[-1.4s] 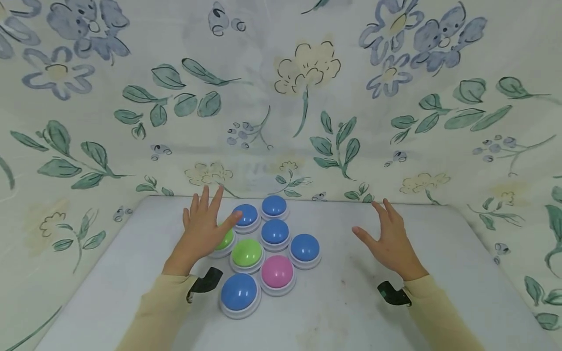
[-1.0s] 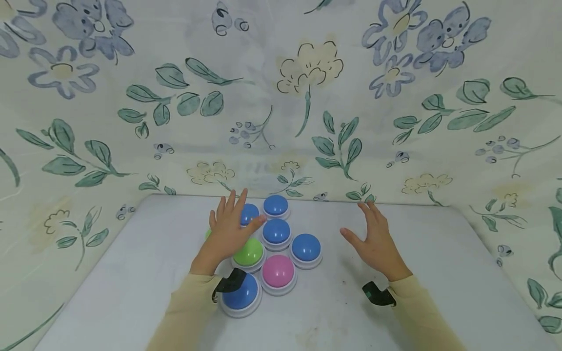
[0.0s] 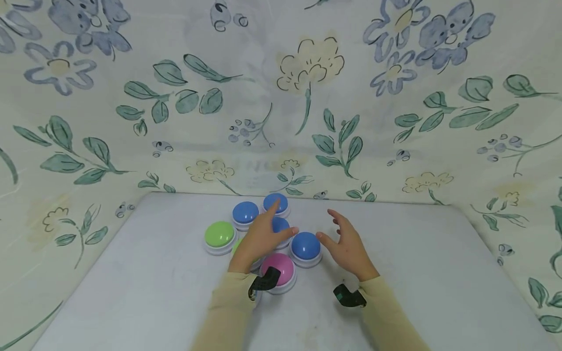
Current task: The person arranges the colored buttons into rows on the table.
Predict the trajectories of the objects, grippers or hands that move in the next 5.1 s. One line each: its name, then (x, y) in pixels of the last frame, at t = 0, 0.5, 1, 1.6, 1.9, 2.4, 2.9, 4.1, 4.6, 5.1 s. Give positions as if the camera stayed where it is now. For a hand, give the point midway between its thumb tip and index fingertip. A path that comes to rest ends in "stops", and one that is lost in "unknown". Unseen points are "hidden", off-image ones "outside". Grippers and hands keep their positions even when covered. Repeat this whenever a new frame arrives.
blue dome button with white base: (306, 248) (306, 248) (306, 247) (307, 247) (307, 247) (310, 243) (322, 237) (356, 224) (369, 223) (383, 220)
left hand: (274, 212) (286, 231) (286, 239) (287, 244) (288, 245) (291, 242) (302, 235) (335, 221) (348, 220) (362, 218)
right hand: (308, 220) (302, 230) (296, 243) (296, 247) (296, 247) (299, 243) (311, 237) (347, 224) (359, 222) (374, 222)

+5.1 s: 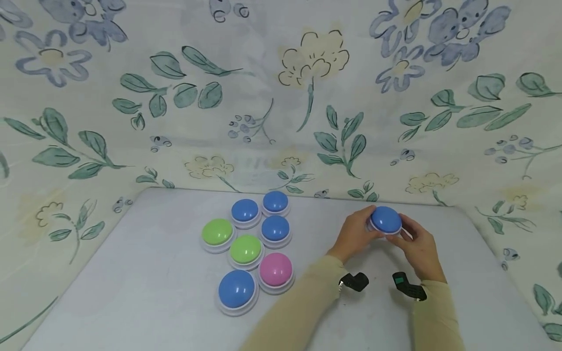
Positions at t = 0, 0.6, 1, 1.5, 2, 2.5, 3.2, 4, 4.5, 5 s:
blue dome button with white base: (385, 221) (398, 224) (402, 227) stops
left hand: (364, 218) (376, 222) (380, 225) (378, 227) (379, 229) (370, 223) (346, 203) (293, 198) (270, 200) (262, 207)
right hand: (376, 223) (390, 225) (396, 228) (395, 232) (395, 233) (395, 233) (388, 219) (327, 221) (296, 224) (279, 223)

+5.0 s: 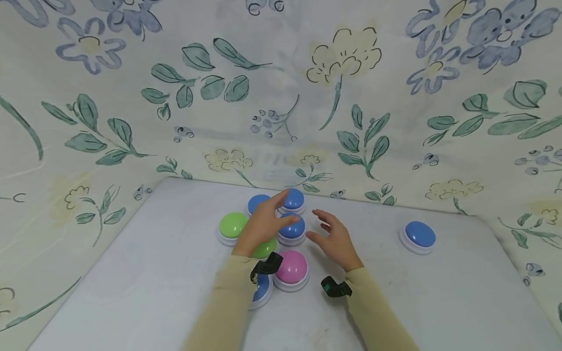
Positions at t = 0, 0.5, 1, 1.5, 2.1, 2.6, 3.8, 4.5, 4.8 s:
blue dome button with white base: (292, 229) (292, 229) (291, 227) (291, 227) (293, 225) (301, 223) (339, 222) (362, 222) (369, 222)
left hand: (280, 204) (277, 214) (276, 221) (275, 223) (275, 222) (281, 218) (316, 217) (337, 217) (343, 216)
right hand: (296, 220) (288, 218) (283, 221) (279, 223) (281, 222) (289, 219) (325, 219) (347, 220) (353, 219)

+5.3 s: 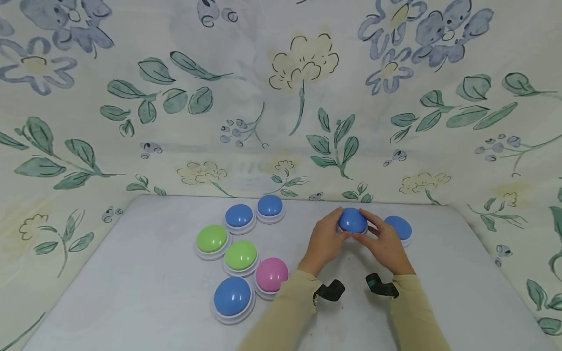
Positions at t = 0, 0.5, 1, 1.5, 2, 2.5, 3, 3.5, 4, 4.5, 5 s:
blue dome button with white base: (352, 221) (359, 222) (362, 224) (364, 227) stops
left hand: (331, 218) (338, 219) (341, 221) (342, 224) (342, 224) (341, 224) (340, 223) (333, 218) (317, 210) (290, 204) (272, 199)
right hand: (340, 220) (348, 221) (351, 224) (353, 227) (353, 227) (353, 225) (353, 224) (343, 221) (322, 215) (303, 212) (289, 207)

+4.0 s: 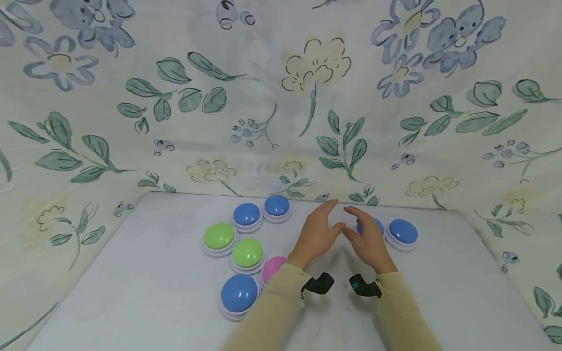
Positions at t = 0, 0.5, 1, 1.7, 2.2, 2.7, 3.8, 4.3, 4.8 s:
blue dome button with white base: (277, 208) (277, 208) (277, 208) (277, 208) (279, 206) (278, 206) (285, 203) (293, 205) (301, 212)
left hand: (324, 210) (299, 204) (280, 199) (264, 195) (261, 200) (263, 203) (271, 200) (277, 203) (283, 208)
right hand: (329, 216) (310, 212) (296, 207) (279, 200) (271, 203) (268, 203) (274, 200) (281, 203) (289, 209)

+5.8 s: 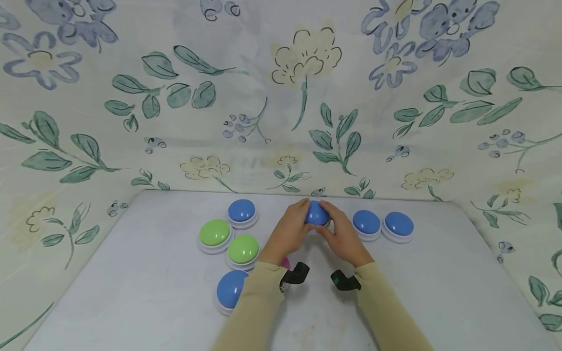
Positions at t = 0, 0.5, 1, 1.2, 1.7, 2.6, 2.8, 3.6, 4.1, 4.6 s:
blue dome button with white base: (317, 214) (325, 213) (330, 214) (332, 214) (332, 218) stops
left hand: (297, 211) (305, 211) (309, 211) (310, 212) (311, 215) (313, 218) (313, 217) (314, 217) (312, 211) (303, 200)
right hand: (304, 213) (312, 213) (318, 213) (319, 213) (319, 217) (322, 218) (322, 218) (323, 219) (324, 215) (317, 211)

